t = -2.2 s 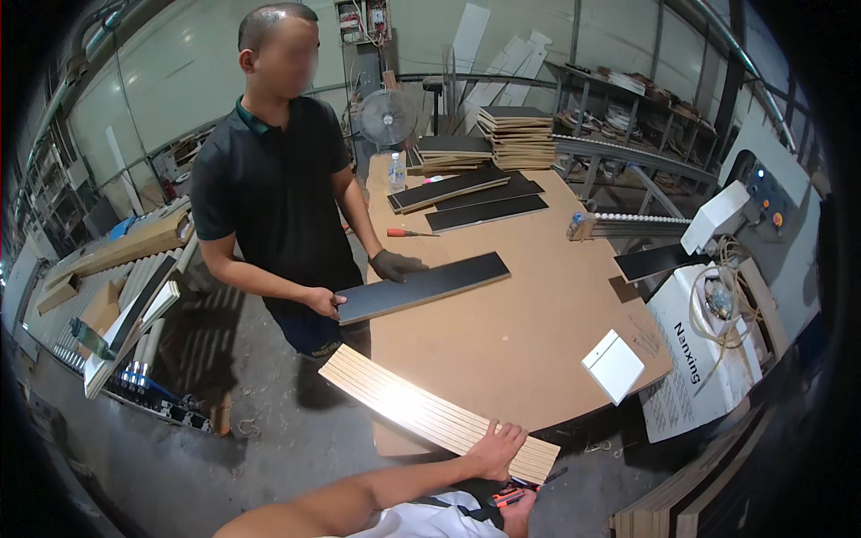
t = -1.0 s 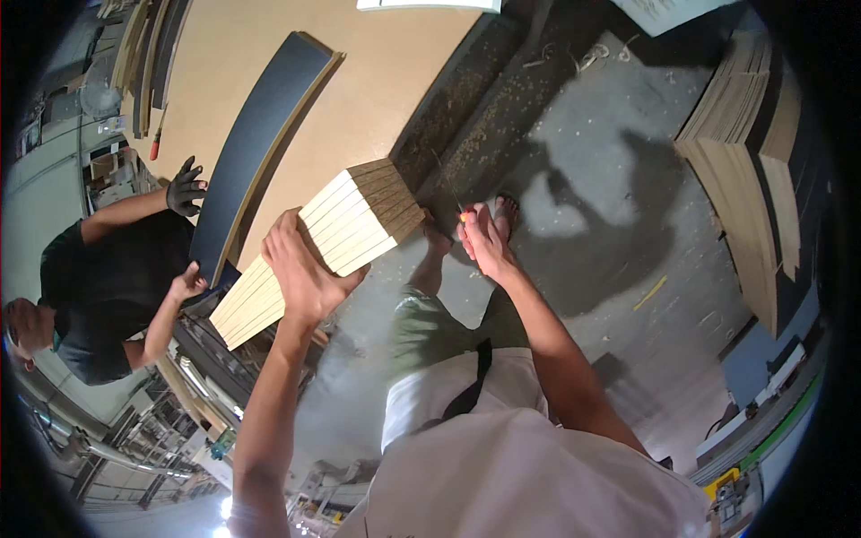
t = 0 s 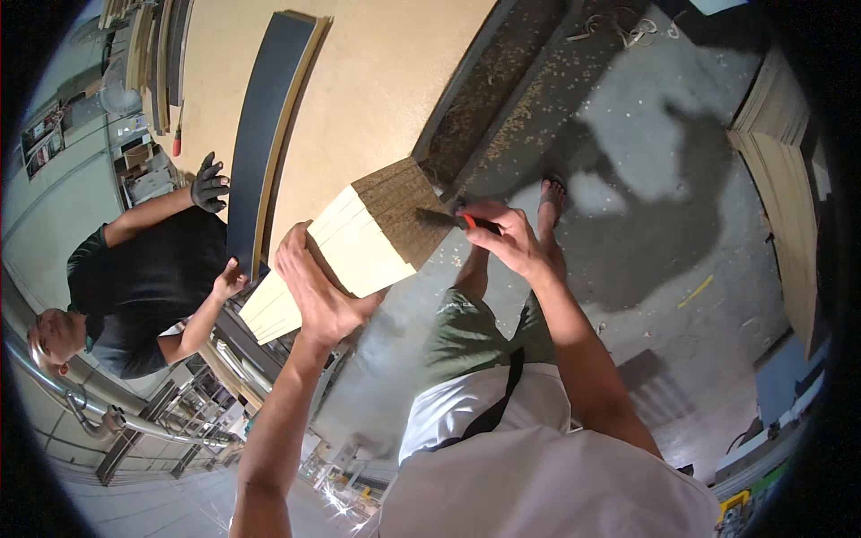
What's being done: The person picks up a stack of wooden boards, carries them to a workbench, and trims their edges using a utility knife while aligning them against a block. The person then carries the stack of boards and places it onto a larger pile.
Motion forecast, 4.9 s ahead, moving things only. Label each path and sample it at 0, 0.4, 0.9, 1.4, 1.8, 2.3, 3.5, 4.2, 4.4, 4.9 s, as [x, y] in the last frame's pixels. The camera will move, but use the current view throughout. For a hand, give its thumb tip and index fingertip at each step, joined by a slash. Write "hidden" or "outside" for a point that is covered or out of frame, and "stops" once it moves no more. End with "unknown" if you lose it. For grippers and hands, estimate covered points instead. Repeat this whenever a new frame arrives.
stack of light-edged wooden boards: [339, 249] [333, 254] [310, 277] [301, 251] [289, 226] [290, 214] [305, 230] [310, 208] [318, 210] [330, 190]
orange and black utility knife: [467, 222] [487, 209] [537, 253] [476, 276] [375, 233] [351, 246] [347, 253] [348, 211] [353, 197] [349, 161]
left hand: [373, 282]/[309, 224] [384, 270]/[318, 220] [402, 254]/[335, 202] [373, 195]/[304, 155] [345, 165]/[288, 144] [289, 221]/[279, 195] [303, 268]/[299, 244] [317, 267]/[325, 230] [301, 256]/[322, 215] [327, 241]/[331, 202]
right hand: [467, 236]/[460, 215] [482, 198]/[469, 199] [517, 253]/[517, 248] [449, 272]/[453, 255] [358, 228]/[358, 225] [324, 233]/[336, 208] [336, 254]/[340, 245] [333, 215]/[340, 208] [333, 201]/[339, 181] [342, 181]/[353, 167]

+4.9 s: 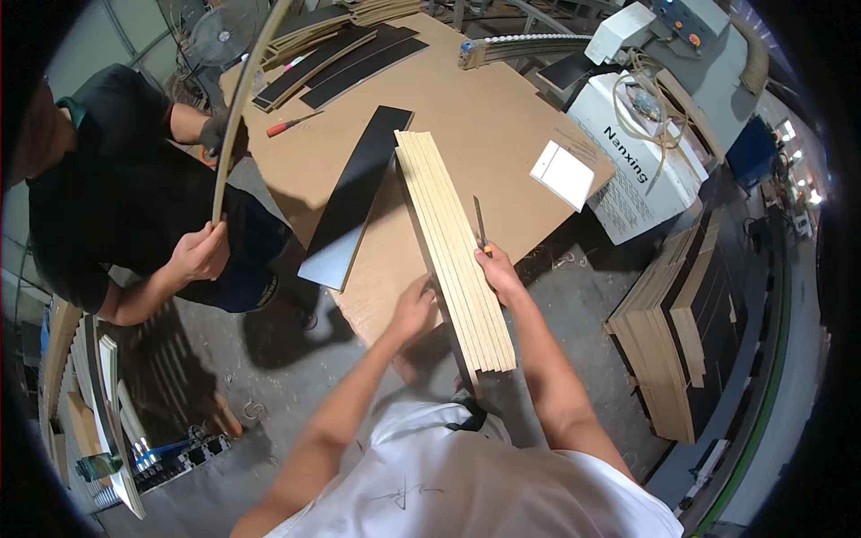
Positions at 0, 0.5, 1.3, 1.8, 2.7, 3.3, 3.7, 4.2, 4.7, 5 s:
stack of light-edged wooden boards: [452, 256] [446, 244] [474, 230] [479, 218] [457, 246] [427, 256] [432, 261] [431, 272] [428, 282] [439, 282]
orange and black utility knife: [484, 245] [506, 301] [583, 341] [616, 277] [578, 218] [596, 267] [608, 304] [610, 325] [638, 309] [633, 302]
white square block with groove: [562, 175] [562, 175] [562, 175] [562, 175] [562, 175] [588, 217] [598, 263] [599, 272] [612, 259] [612, 247]
left hand: [433, 284]/[424, 268] [443, 292]/[498, 271] [490, 281]/[520, 246] [522, 243]/[526, 207] [510, 260]/[498, 216] [510, 268]/[501, 225] [504, 275]/[495, 232] [500, 278]/[494, 235] [485, 289]/[479, 252] [489, 295]/[478, 251]
right hand: [477, 252]/[473, 251] [499, 309]/[493, 304] [594, 322]/[587, 321] [620, 255]/[615, 256] [566, 196]/[571, 207] [587, 227]/[582, 233] [611, 281]/[601, 293] [624, 291]/[613, 300] [639, 288]/[637, 283] [634, 284]/[631, 280]

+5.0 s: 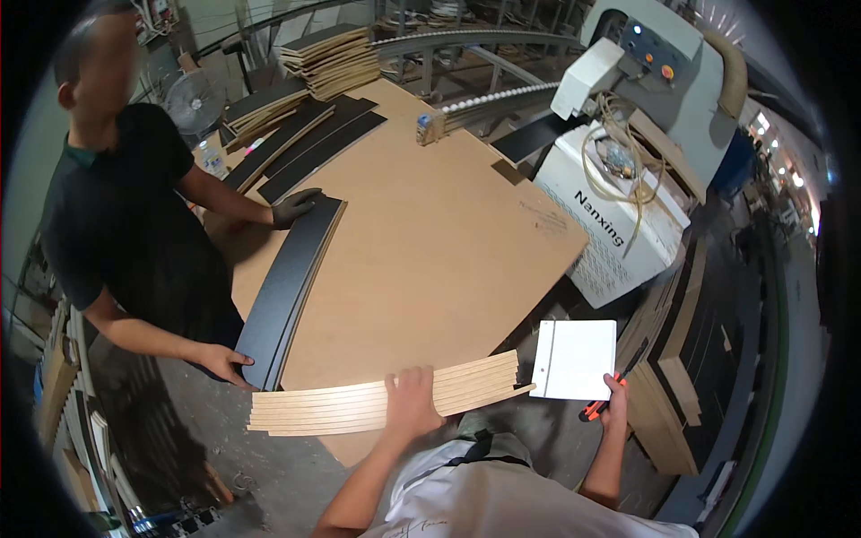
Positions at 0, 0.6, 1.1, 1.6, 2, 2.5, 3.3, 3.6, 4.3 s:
stack of light-edged wooden boards: [390, 403] [385, 391] [384, 396] [387, 401] [382, 405] [395, 408] [406, 381] [405, 382] [402, 373]
orange and black utility knife: [605, 395] [576, 321] [543, 285] [553, 297] hidden hidden [575, 300] [566, 255] hidden
white square block with groove: [574, 359] [559, 280] [529, 255] [524, 248] [524, 248] [524, 248] [524, 248] [524, 248] [524, 258]
left hand: [442, 413]/[429, 371] [428, 397]/[407, 357] [433, 400]/[406, 361] [432, 402]/[406, 363] [438, 397]/[404, 363] [443, 397]/[408, 365] [462, 363]/[425, 336] [461, 365]/[423, 338] [461, 358]/[428, 321]
right hand: [607, 377]/[605, 372] [570, 304]/[567, 305] [537, 282]/[542, 293] [547, 290]/[546, 293] [538, 307]/[522, 302] [539, 299]/[524, 297] [577, 276]/[571, 288] [556, 252]/[560, 260] [539, 268]/[555, 269]

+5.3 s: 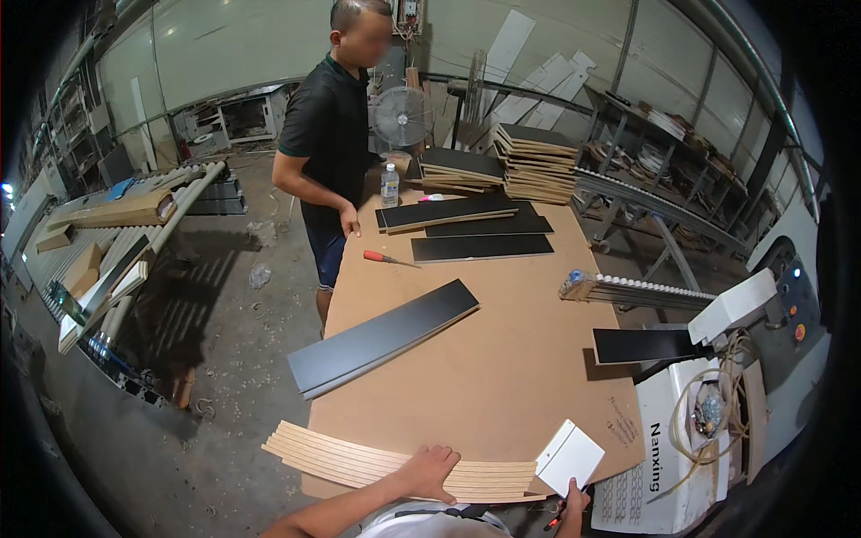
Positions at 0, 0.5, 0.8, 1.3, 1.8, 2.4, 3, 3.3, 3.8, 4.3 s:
stack of light-edged wooden boards: [401, 473] [398, 469] [398, 469] [398, 469] [400, 464] [399, 458] [405, 454] [393, 455] stops
orange and black utility knife: [557, 518] [556, 516] [560, 512] [560, 511] [561, 509] [554, 520] [547, 531] outside outside [588, 519]
white square block with groove: [569, 459] [569, 458] [570, 459] [570, 459] [570, 454] [571, 484] [565, 490] [560, 497] [572, 507] [561, 495]
small pile of long black boards: [386, 336] [386, 336] [386, 336] [386, 323] [381, 364] stops
left hand: [453, 498]/[455, 460] [435, 425]/[420, 418] [401, 397]/[379, 381] [391, 378]/[367, 354] [442, 504]/[447, 451] [430, 484]/[439, 449] [435, 484]/[441, 450] [423, 493]/[431, 452] [406, 485]/[414, 446] [408, 495]/[420, 449]
right hand: [574, 480]/[573, 488] [572, 478]/[571, 484] [573, 481]/[571, 487] [574, 479]/[572, 484] [575, 475]/[572, 480] [577, 506]/[565, 512] [560, 512]/[554, 515] [552, 522]/[548, 523] [566, 537]/[564, 536] [578, 516]/[575, 515]

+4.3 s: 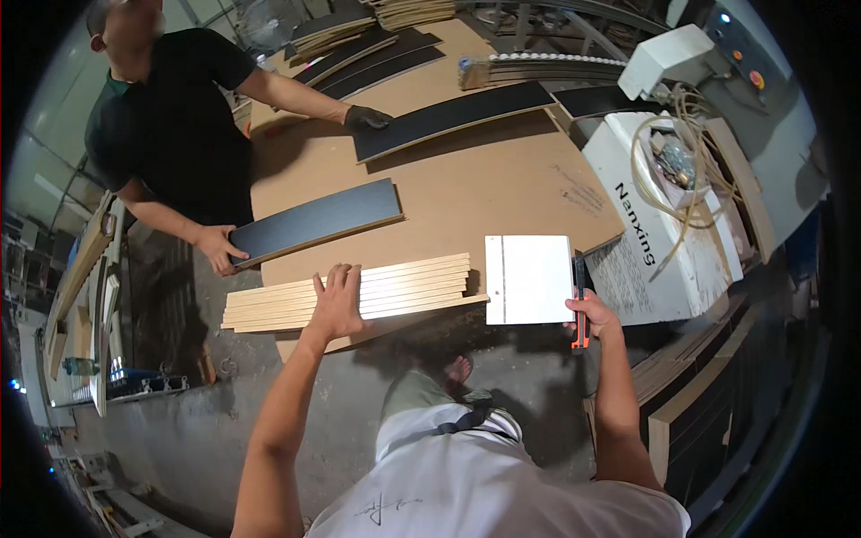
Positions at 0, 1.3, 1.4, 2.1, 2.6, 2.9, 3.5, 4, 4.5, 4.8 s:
stack of light-edged wooden boards: [347, 297] [345, 304] [346, 297] [345, 303] [339, 304] [336, 321] [339, 322] [340, 337] [334, 340] [333, 340]
orange and black utility knife: [580, 307] [560, 288] [564, 292] [485, 278] [486, 296] [482, 370] [453, 351] [451, 361] [448, 329] [444, 329]
white square block with groove: [529, 280] [546, 237] [547, 237] [527, 239] stops
left hand: [369, 327]/[355, 272] [397, 318]/[377, 272] [399, 316]/[380, 269] [395, 320]/[377, 271] [388, 327]/[374, 283] [373, 347]/[365, 301] [380, 353]/[378, 293] [385, 363]/[396, 316] stops
right hand: [566, 305]/[563, 305] [558, 268]/[556, 273] [559, 274]/[559, 279] [475, 263]/[470, 269] [475, 285]/[471, 286] [479, 342]/[480, 344] [461, 325]/[455, 329] [458, 337]/[451, 341] [449, 320]/[433, 332] [448, 320]/[436, 332]

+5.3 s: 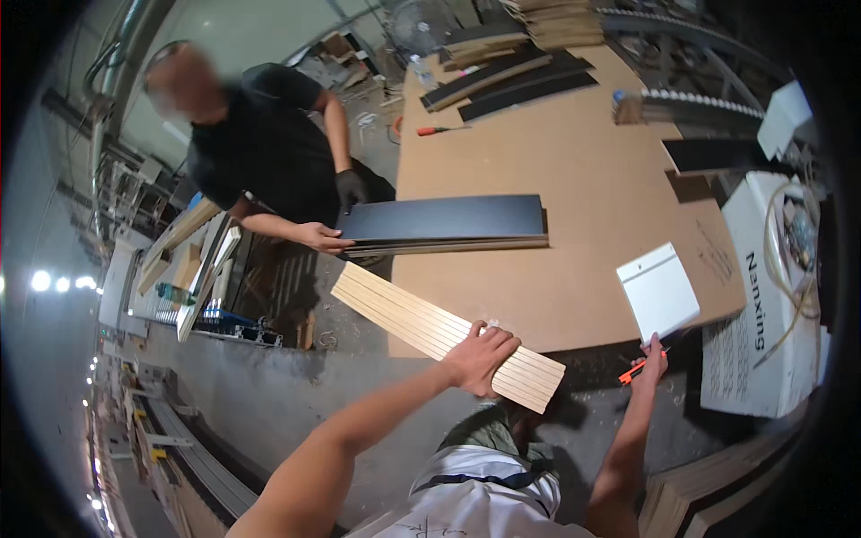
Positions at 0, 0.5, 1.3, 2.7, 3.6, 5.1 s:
stack of light-edged wooden boards: [447, 338] [437, 325] [449, 329] [460, 333] [470, 358] [482, 364]
orange and black utility knife: [640, 366] [644, 391] [617, 423] [611, 413] [558, 371] [505, 411]
white square block with groove: [658, 292] [654, 325] [584, 378] [655, 311] [655, 311] hidden
left hand: [497, 389]/[513, 341] [493, 376]/[507, 327] [489, 378]/[507, 318] [492, 370]/[508, 323] [479, 388]/[506, 347] [472, 383]/[503, 346]
right hand: [657, 334]/[648, 344] [656, 357]/[653, 368] [612, 415]/[612, 404] [620, 397]/[615, 399] [550, 362]/[538, 366] [503, 414]/[498, 411]

